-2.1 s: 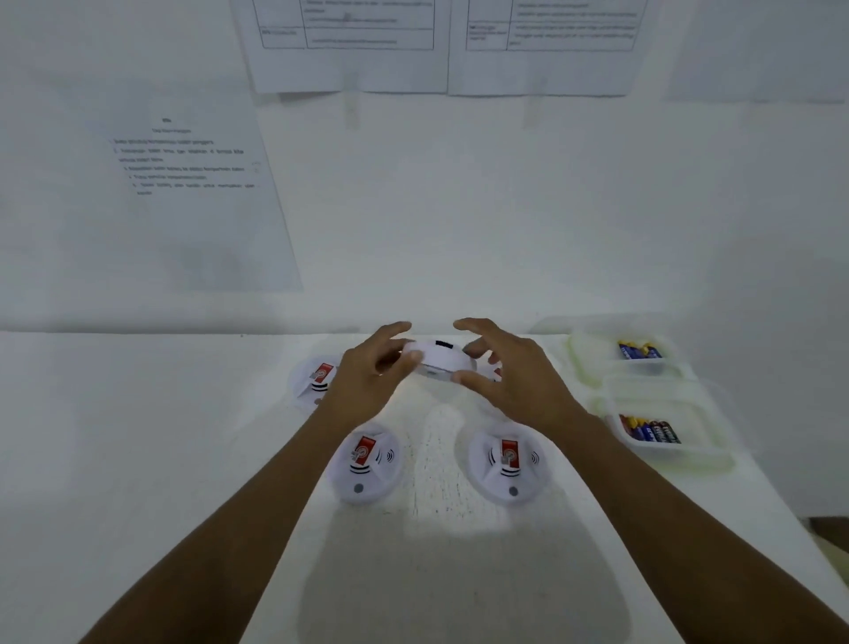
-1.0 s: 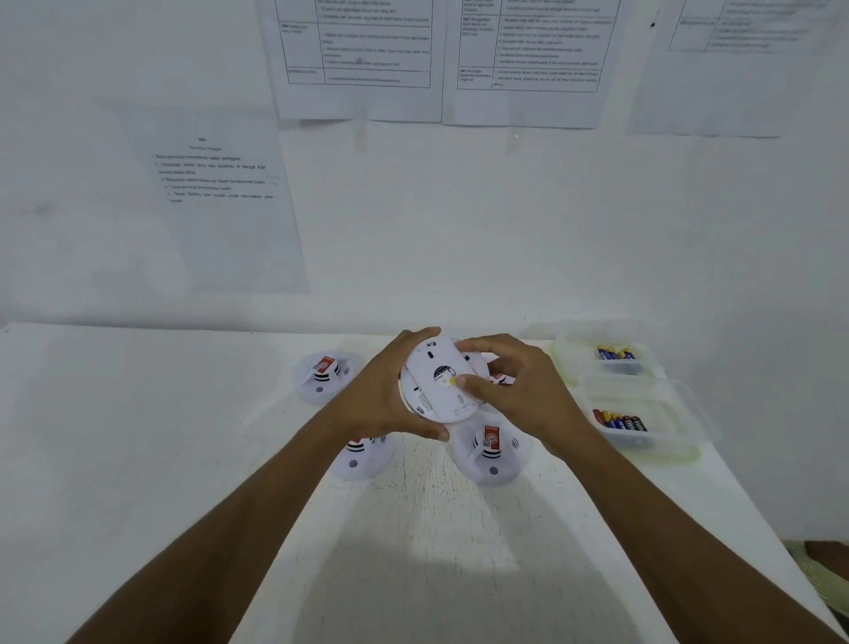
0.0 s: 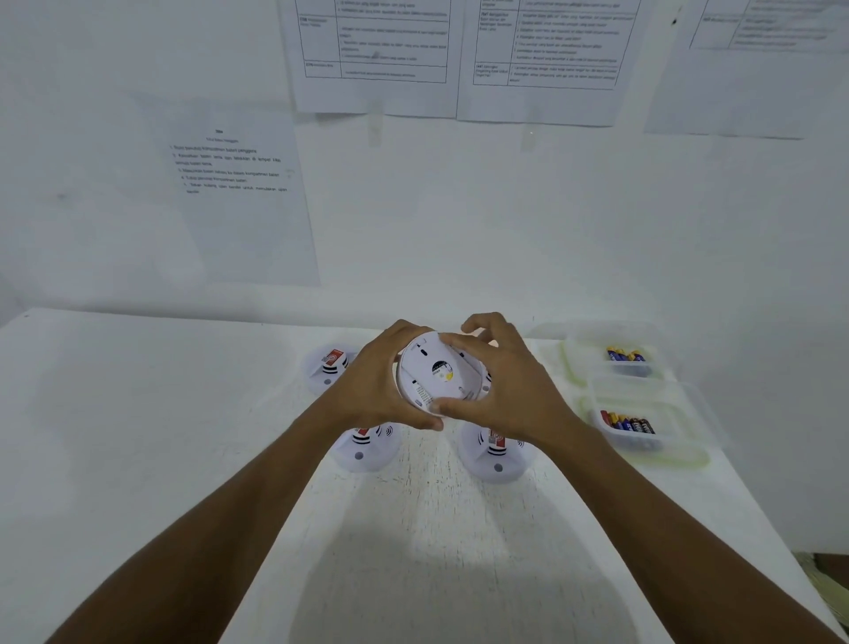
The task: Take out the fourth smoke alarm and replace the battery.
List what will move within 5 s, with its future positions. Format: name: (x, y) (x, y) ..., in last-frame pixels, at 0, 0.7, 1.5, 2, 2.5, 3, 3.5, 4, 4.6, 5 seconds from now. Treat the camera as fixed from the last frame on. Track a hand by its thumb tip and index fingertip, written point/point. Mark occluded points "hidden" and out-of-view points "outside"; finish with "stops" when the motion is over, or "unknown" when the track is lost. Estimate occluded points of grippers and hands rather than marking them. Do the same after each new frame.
white round smoke alarm: (440, 372) (360, 360) (435, 378) (448, 385) (458, 381) (505, 388) (573, 405) (582, 415) (576, 397) (591, 393)
white mounting plate: (443, 370) (442, 368) hidden hidden hidden hidden (429, 384) stops
black AA battery: hidden (356, 350) (435, 366) (452, 372) (466, 367) (535, 354) (667, 417) hidden hidden hidden
black AA battery: hidden (351, 341) (431, 357) (450, 364) (460, 358) (502, 374) (571, 394) (578, 403) (566, 388) (586, 386)
left hand: (447, 416)/(439, 338) (372, 405)/(361, 328) (441, 420)/(440, 339) (455, 428)/(458, 346) (466, 426)/(467, 353) (511, 437)/(511, 357) (582, 462)/(573, 369) (596, 472)/(578, 375) (593, 441)/(577, 357) (611, 436)/(594, 353)
right hand: (431, 404)/(442, 334) (456, 359)/(443, 342) (422, 368)/(436, 321) (433, 367)/(459, 333) (449, 364)/(458, 341) (543, 337)/(542, 322) (655, 406)/(662, 411) (648, 392)/(644, 392) (582, 374)/(583, 375) (598, 370)/(605, 376)

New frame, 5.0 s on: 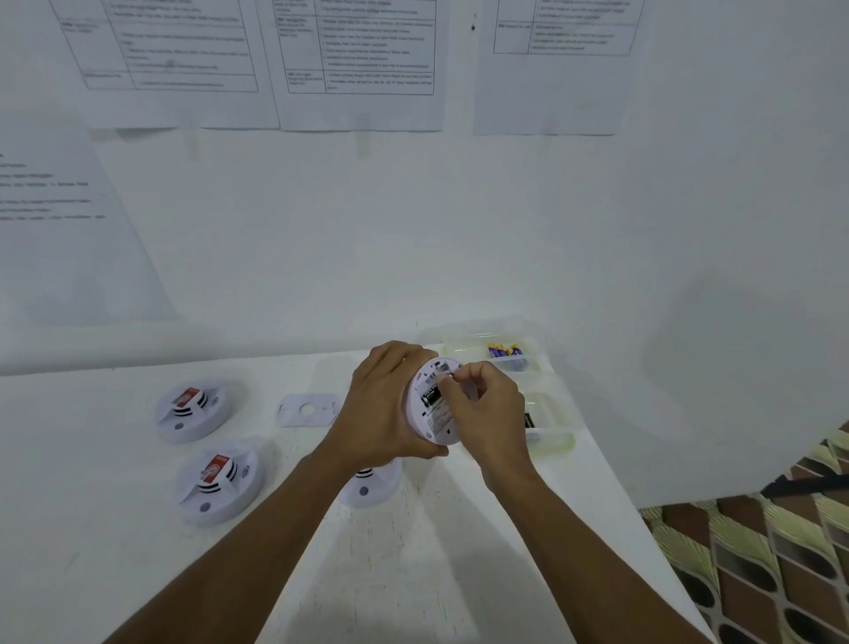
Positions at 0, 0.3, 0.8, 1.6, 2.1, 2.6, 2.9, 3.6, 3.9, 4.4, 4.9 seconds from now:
white round smoke alarm: (436, 400) (441, 395) (463, 392) (446, 380) (440, 357) (423, 354) (419, 355) (415, 370) (403, 371) (405, 364) (397, 361)
black AA battery: (432, 393) (436, 388) (458, 385) (543, 419) stops
blue and yellow AA battery: hidden hidden hidden hidden hidden hidden (475, 346) (416, 361) (399, 363) (399, 353) (391, 352)
left hand: (455, 441)/(439, 358) (459, 436)/(437, 361) (472, 426)/(467, 361) (459, 426)/(440, 338) (452, 399)/(432, 319) (435, 391)/(415, 319) (432, 395)/(411, 321) (426, 390)/(417, 327) (419, 390)/(400, 322) (418, 399)/(400, 328) (409, 391)/(391, 332)
right hand: (444, 374)/(452, 380) (447, 373)/(457, 374) (466, 370)/(472, 361) (524, 393)/(529, 392) (499, 342)/(497, 337) (475, 355)/(483, 344) (472, 343)/(469, 333) (419, 351)/(430, 352) (419, 359)/(417, 349) (462, 330)/(457, 331) (482, 357)/(483, 346)

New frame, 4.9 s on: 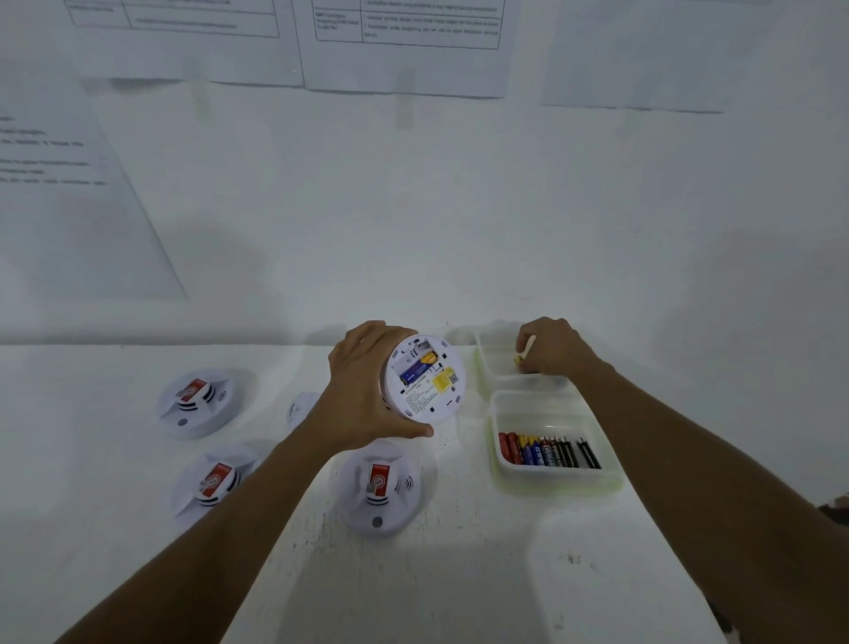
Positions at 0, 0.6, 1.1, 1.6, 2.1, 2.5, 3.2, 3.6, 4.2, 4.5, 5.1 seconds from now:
white round smoke alarm: (424, 378) (443, 395) (388, 414) (357, 404) (253, 395) (197, 399) (279, 401) (331, 409) (339, 415) (330, 415) (333, 411)
white mounting plate: (305, 409) (305, 409) (305, 409) (305, 409) (305, 409) (306, 415) (310, 391) (331, 409) (343, 412) (335, 414) hidden
blue and yellow AA battery: (419, 367) (436, 386) (398, 387) (358, 387) (247, 383) (190, 387) (269, 393) hidden hidden hidden hidden
blue and yellow AA battery: (521, 359) (442, 366) (370, 401) (350, 377) (241, 373) (183, 377) (263, 382) hidden hidden hidden hidden
left hand: (437, 417)/(420, 341) (461, 442)/(443, 358) (404, 469)/(391, 372) (370, 455)/(360, 366) (257, 451)/(253, 353) (196, 453)/(198, 358) (281, 459)/(282, 360) (331, 469)/(334, 364) (346, 463)/(340, 373) (349, 462)/(340, 363) (353, 468)/(340, 353)
right hand: (519, 368)/(521, 357) (449, 365)/(447, 353) (385, 391)/(381, 386) (327, 389)/(373, 349) (331, 399)/(333, 380) (307, 435)/(300, 394) (331, 376)/(333, 355) (310, 418)/(334, 386) (318, 431)/(343, 388) (311, 420)/(338, 378) (346, 413)/(368, 351)

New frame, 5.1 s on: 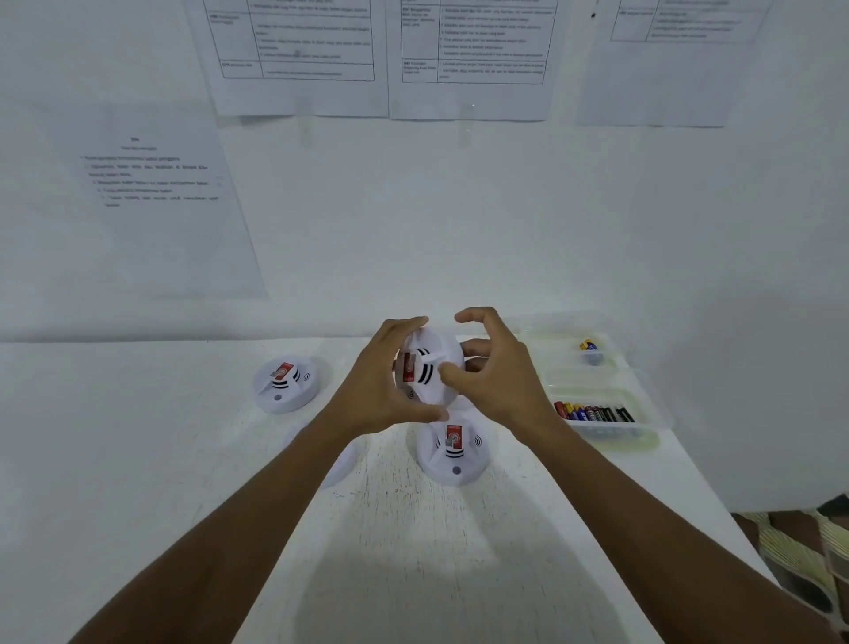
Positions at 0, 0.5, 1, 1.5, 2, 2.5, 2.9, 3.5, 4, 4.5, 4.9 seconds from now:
white round smoke alarm: (430, 367) (442, 365) (448, 363) (439, 354) (429, 349) (419, 355) (409, 363) (397, 364) (394, 360) (399, 362) (401, 362)
left hand: (450, 409)/(430, 322) (444, 394)/(427, 321) (444, 397)/(434, 327) (426, 361)/(427, 324) (415, 358)/(415, 323) (405, 364)/(404, 328) (395, 372)/(395, 334) (383, 372)/(381, 331) (380, 372)/(378, 328) (383, 369)/(383, 331) (387, 374)/(385, 330)
right hand: (441, 367)/(455, 318) (468, 357)/(461, 332) (459, 361)/(463, 333) (444, 371)/(454, 333) (426, 374)/(444, 327) (417, 377)/(438, 332) (409, 388)/(429, 343) (409, 380)/(419, 342) (404, 376)/(415, 337) (410, 379)/(419, 341) (413, 379)/(422, 339)

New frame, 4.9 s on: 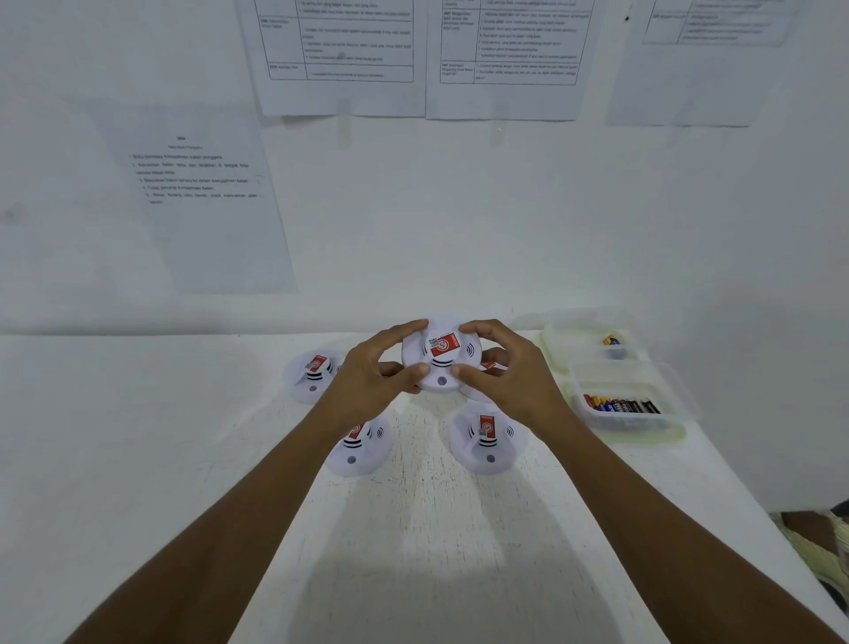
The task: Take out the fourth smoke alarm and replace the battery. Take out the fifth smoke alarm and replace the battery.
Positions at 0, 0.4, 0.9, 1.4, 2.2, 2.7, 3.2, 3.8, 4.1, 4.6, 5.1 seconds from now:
white round smoke alarm: (442, 352) (440, 357) (436, 359) (436, 354) (437, 348) (434, 344) (428, 345) (397, 378) (397, 365) stops
white round smoke alarm: (490, 370) (490, 370) (490, 370) (490, 370) (490, 370) (490, 370) (490, 370) (490, 370) (490, 370) (482, 363) (498, 347)
left hand: (429, 363)/(425, 321) (427, 371)/(422, 325) (426, 370)/(420, 324) (424, 366)/(418, 321) (426, 362)/(419, 315) (423, 359)/(418, 314) (419, 360)/(416, 316) (391, 381)/(376, 336) (392, 368)/(375, 332) (461, 376)/(451, 333) (487, 374)/(471, 335)
right hand: (454, 368)/(461, 330) (452, 371)/(460, 333) (448, 373)/(457, 336) (447, 366)/(455, 329) (448, 364)/(456, 325) (445, 361)/(453, 324) (439, 361)/(446, 328) (407, 389)/(416, 348) (410, 374)/(417, 342) (499, 368)/(495, 352) (495, 377)/(497, 343)

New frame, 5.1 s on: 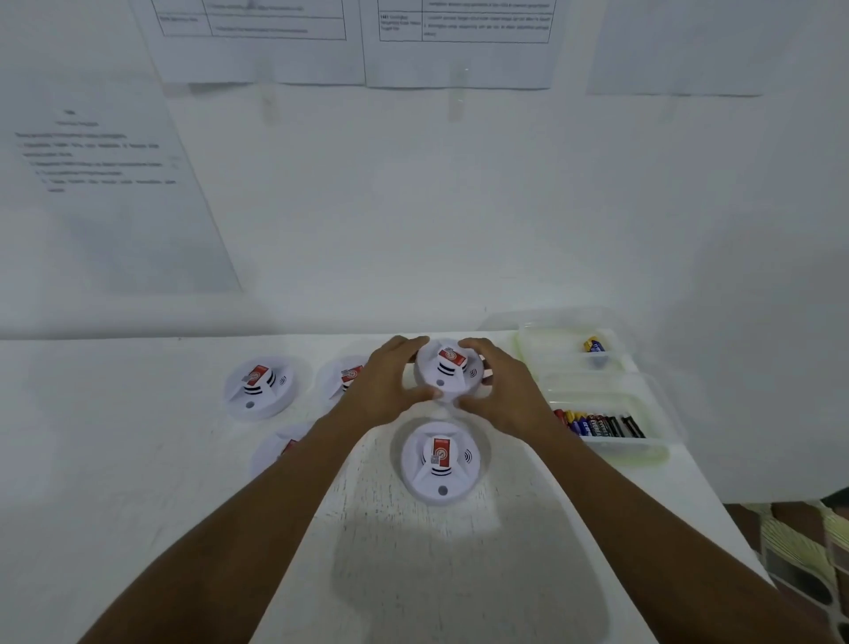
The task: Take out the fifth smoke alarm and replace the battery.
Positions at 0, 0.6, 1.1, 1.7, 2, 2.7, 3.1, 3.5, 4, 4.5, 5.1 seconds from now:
white round smoke alarm: (448, 368) (457, 359) (452, 377) (439, 382) (436, 392) (385, 375) (390, 365) (427, 374) (487, 402) (507, 411) (500, 393)
white mounting plate: hidden (456, 358) (453, 371) (444, 375) (441, 386) (464, 364) (465, 382) (480, 397) hidden hidden hidden
black and red AA battery: hidden hidden hidden hidden hidden (384, 362) (387, 354) (420, 363) (489, 384) (513, 387) (509, 377)
left hand: (445, 390)/(430, 342) (447, 373)/(431, 328) (447, 418)/(437, 329) (445, 427)/(437, 336) (438, 437)/(434, 348) (395, 419)/(382, 336) (396, 412)/(385, 327) (427, 422)/(421, 331) (493, 452)/(488, 354) (521, 456)/(514, 354) (513, 445)/(500, 344)
right hand: (454, 394)/(457, 353) (474, 363)/(487, 339) (466, 383)/(469, 345) (431, 400)/(452, 335) (427, 417)/(443, 343) (489, 356)/(477, 326) (481, 366)/(466, 346) (453, 366)/(450, 341) (477, 381)/(491, 337) (490, 388)/(524, 327) (495, 382)/(500, 342)

